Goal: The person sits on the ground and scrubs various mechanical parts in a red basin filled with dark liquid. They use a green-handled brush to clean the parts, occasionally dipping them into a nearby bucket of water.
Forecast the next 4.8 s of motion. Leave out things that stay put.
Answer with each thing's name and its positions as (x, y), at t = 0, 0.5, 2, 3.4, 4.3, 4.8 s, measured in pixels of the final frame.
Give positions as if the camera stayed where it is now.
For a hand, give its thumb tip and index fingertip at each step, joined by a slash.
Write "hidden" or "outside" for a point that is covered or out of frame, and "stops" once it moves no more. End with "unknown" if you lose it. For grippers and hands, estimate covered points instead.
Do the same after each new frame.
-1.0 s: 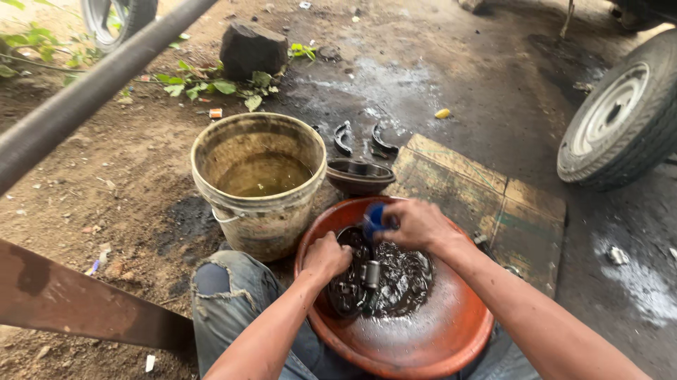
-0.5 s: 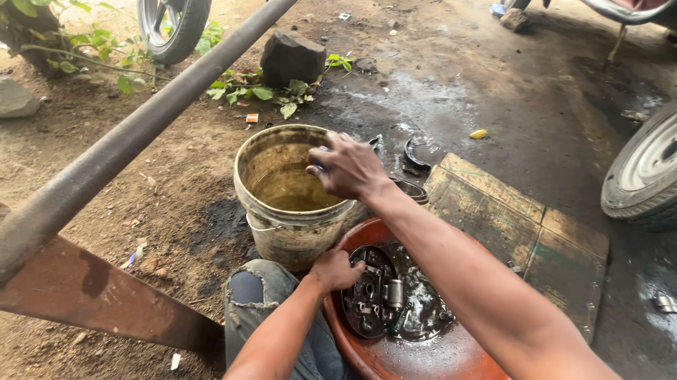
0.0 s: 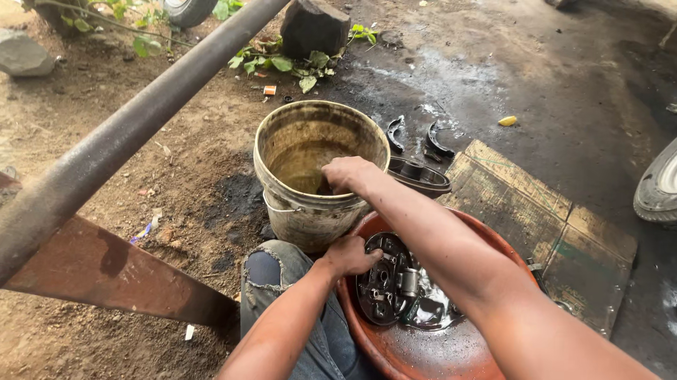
small blue plastic cup: hidden hidden (490, 248) (480, 286) (452, 269) (521, 273)
round black brake backing plate with metal cylinder: (386, 279) (384, 278) (418, 289) (419, 276) (397, 277) (422, 302)
left hand: (381, 253)/(360, 254) (380, 254)/(362, 255) (417, 299)/(413, 265) (425, 273)/(423, 249) (405, 262)/(425, 260) (418, 287)/(423, 275)
right hand: (337, 191)/(332, 185) (335, 191)/(333, 184) (495, 251)/(515, 243) (475, 301)/(495, 285) (481, 300)/(486, 283) (534, 314)/(547, 289)

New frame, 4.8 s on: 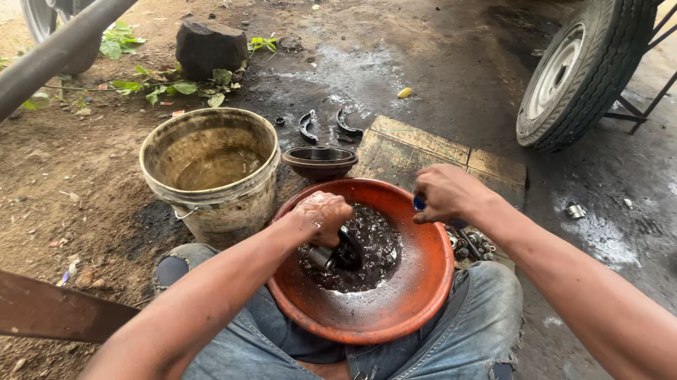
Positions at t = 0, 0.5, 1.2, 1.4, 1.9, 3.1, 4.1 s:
small blue plastic cup: (420, 203) (398, 225) (375, 248) (381, 257) (388, 231) stops
round black brake backing plate with metal cylinder: (336, 249) (342, 239) (329, 201) (330, 208) (358, 224) (492, 188) (484, 214)
left hand: (329, 237)/(333, 227) (342, 237)/(343, 225) (324, 212)/(328, 188) (327, 207)/(326, 187) (338, 223)/(350, 201) (351, 208)/(344, 199) (339, 221)/(331, 213)
right hand: (416, 225)/(423, 204) (386, 215)/(381, 198) (391, 244)/(395, 240) (397, 247)/(407, 227) (382, 228)/(376, 193) (530, 185)/(530, 183) (548, 314)/(532, 309)

